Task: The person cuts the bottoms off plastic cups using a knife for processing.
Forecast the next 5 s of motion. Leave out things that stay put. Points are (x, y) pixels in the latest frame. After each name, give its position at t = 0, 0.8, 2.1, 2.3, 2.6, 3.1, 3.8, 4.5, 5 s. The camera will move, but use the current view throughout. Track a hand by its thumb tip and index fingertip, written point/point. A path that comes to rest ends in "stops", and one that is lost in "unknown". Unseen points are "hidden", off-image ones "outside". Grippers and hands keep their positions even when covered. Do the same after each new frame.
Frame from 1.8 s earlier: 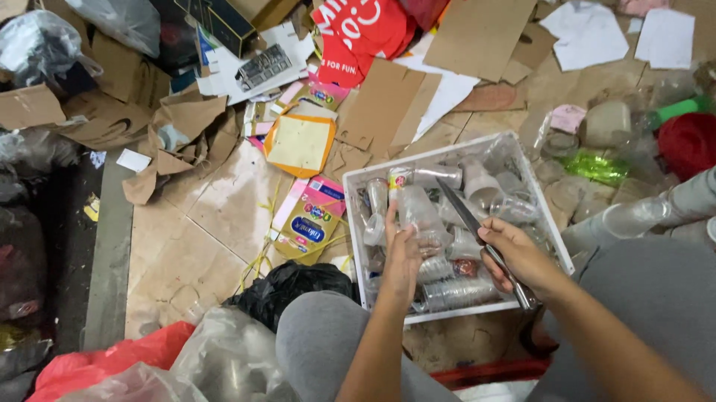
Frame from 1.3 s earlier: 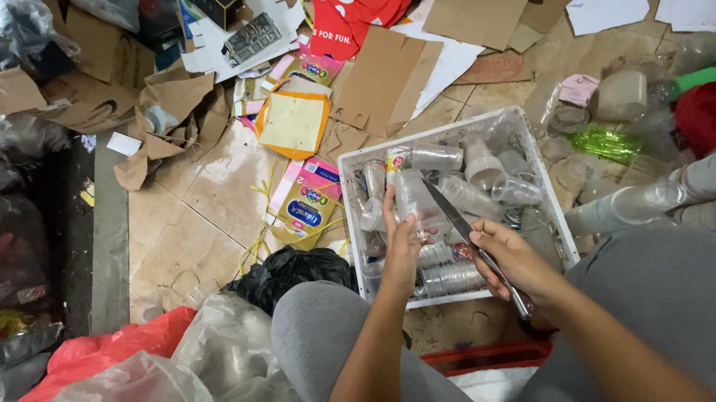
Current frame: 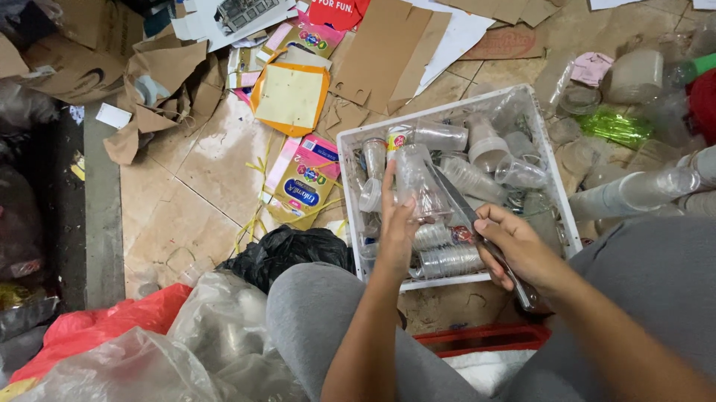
metal kitchen knife: (479, 231) (464, 217) (459, 218) (459, 219) (459, 219) (445, 231) (451, 226) (458, 207) (438, 232)
clear plastic cup: (422, 183) (416, 203) (425, 213) (419, 214) (402, 208) (373, 200) (375, 198) (397, 204) (363, 201)
left hand: (416, 196)/(393, 156) (406, 224)/(389, 181) (415, 219)/(405, 211) (430, 232)/(402, 210) (408, 222)/(394, 208) (389, 214)/(371, 213) (397, 213)/(373, 202) (425, 235)/(363, 194) (353, 207)/(354, 212)
right hand: (483, 225)/(472, 225) (449, 253)/(449, 227) (444, 242)/(447, 231) (446, 242)/(446, 227) (464, 208)/(452, 206) (450, 226)/(439, 227) (453, 218)/(443, 220) (444, 223)/(444, 218) (442, 227)/(433, 229)

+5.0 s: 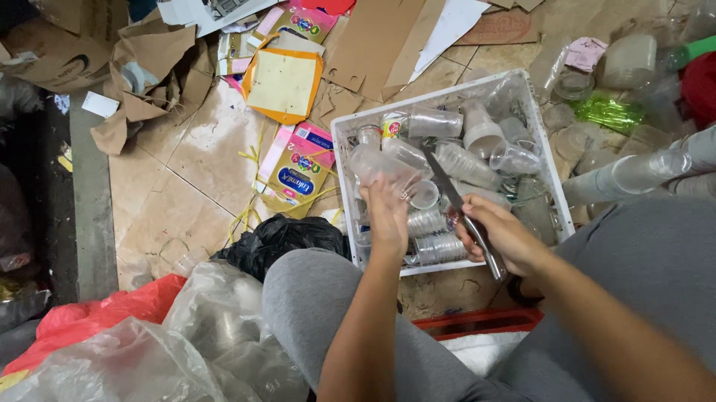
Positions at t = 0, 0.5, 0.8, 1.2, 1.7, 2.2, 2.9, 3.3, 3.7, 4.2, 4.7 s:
clear plastic cup: (386, 173) (389, 170) (395, 167) (397, 167) (398, 167) (396, 163) (404, 167) (402, 168) (407, 168) stops
left hand: (375, 178)/(376, 183) (391, 174)/(371, 171) (398, 169)/(370, 165) (401, 172)/(379, 165) (402, 170)/(383, 162) (398, 170)/(379, 159) (407, 173)/(385, 164) (406, 171)/(389, 160) (413, 176)/(393, 164) stops

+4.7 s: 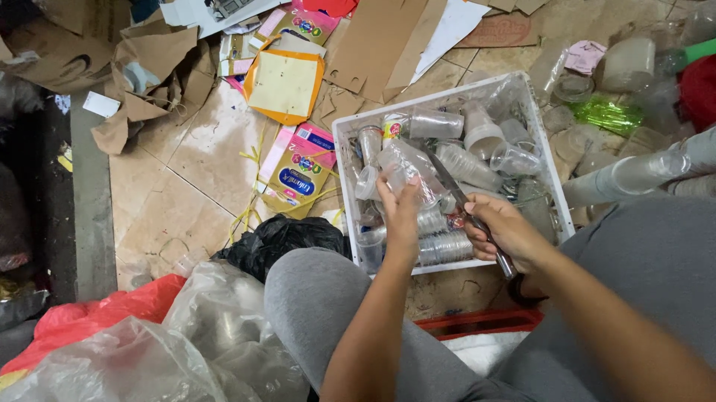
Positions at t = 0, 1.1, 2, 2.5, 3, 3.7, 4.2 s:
metal kitchen knife: (469, 210) (466, 208) (476, 197) (482, 193) stops
clear plastic cup: (412, 173) (409, 171) (419, 177) (429, 182) stops
left hand: (417, 180)/(391, 169) (416, 175)/(389, 165) (424, 183)/(394, 167) (434, 184)/(406, 169) stops
right hand: (468, 205)/(460, 210) (467, 205)/(457, 208) (463, 206)/(464, 205) (462, 215)/(465, 196) stops

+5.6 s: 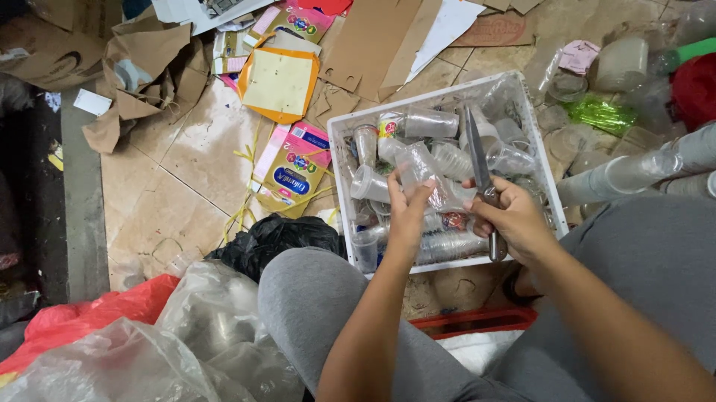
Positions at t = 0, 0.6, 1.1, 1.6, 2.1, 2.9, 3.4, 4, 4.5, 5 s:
metal kitchen knife: (483, 184) (485, 179) (485, 177) (483, 176) (485, 174) (470, 192) (466, 195) (465, 203) (461, 207) (468, 204)
clear plastic cup: (425, 178) (437, 183) (437, 184) (436, 184) (438, 183) (399, 167) (402, 166) stops
left hand: (433, 181)/(404, 164) (429, 182)/(420, 181) (433, 182)/(425, 187) (433, 181)/(426, 185) (432, 182)/(425, 182) (397, 168)/(383, 159) (405, 169)/(388, 159) (414, 169)/(389, 154) (409, 167)/(390, 155) (392, 158)/(385, 149)
right hand: (467, 206)/(469, 186) (461, 214)/(468, 179) (462, 212)/(470, 178) (461, 204)/(469, 180) (470, 203)/(475, 176) (454, 220)/(448, 192) (473, 181)/(464, 197) (462, 191)/(459, 207) (460, 195)/(460, 215) (466, 189)/(462, 203)

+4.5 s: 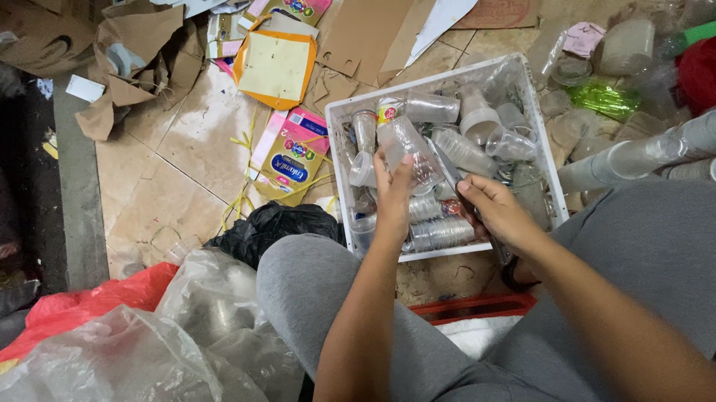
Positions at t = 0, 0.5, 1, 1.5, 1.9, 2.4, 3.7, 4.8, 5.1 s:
metal kitchen knife: (465, 197) (472, 194) (473, 186) (473, 185) (477, 182) (470, 195) stops
clear plastic cup: (408, 153) (409, 155) (431, 168) (430, 169) (427, 165) (414, 157) (396, 153) (416, 157) (416, 156)
left hand: (412, 155)/(392, 143) (395, 146)/(387, 137) (437, 169)/(406, 160) (437, 172)/(400, 165) (438, 181)/(397, 166) (441, 182)/(376, 161) (433, 177)/(358, 154) (441, 190)/(375, 147) (446, 189)/(375, 147)
right hand: (464, 184)/(464, 205) (470, 178)/(466, 193) (455, 211)/(457, 178) (453, 207)/(455, 168) (469, 184)/(463, 171) (467, 183)/(466, 183) stops

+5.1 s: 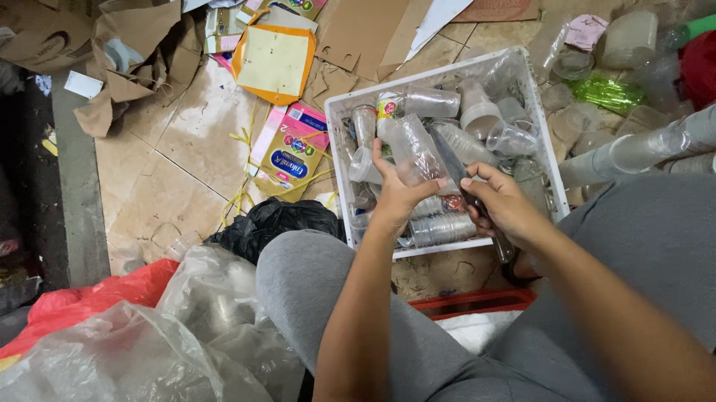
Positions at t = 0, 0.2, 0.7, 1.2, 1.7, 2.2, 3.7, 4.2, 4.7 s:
left hand: (445, 185)/(374, 144) (450, 183)/(379, 140) (449, 180)/(376, 151) (450, 179)/(380, 154) (450, 175)/(379, 154) (427, 164)/(377, 155) (427, 154)/(391, 146) (421, 153)/(382, 144) (424, 151)/(381, 142)

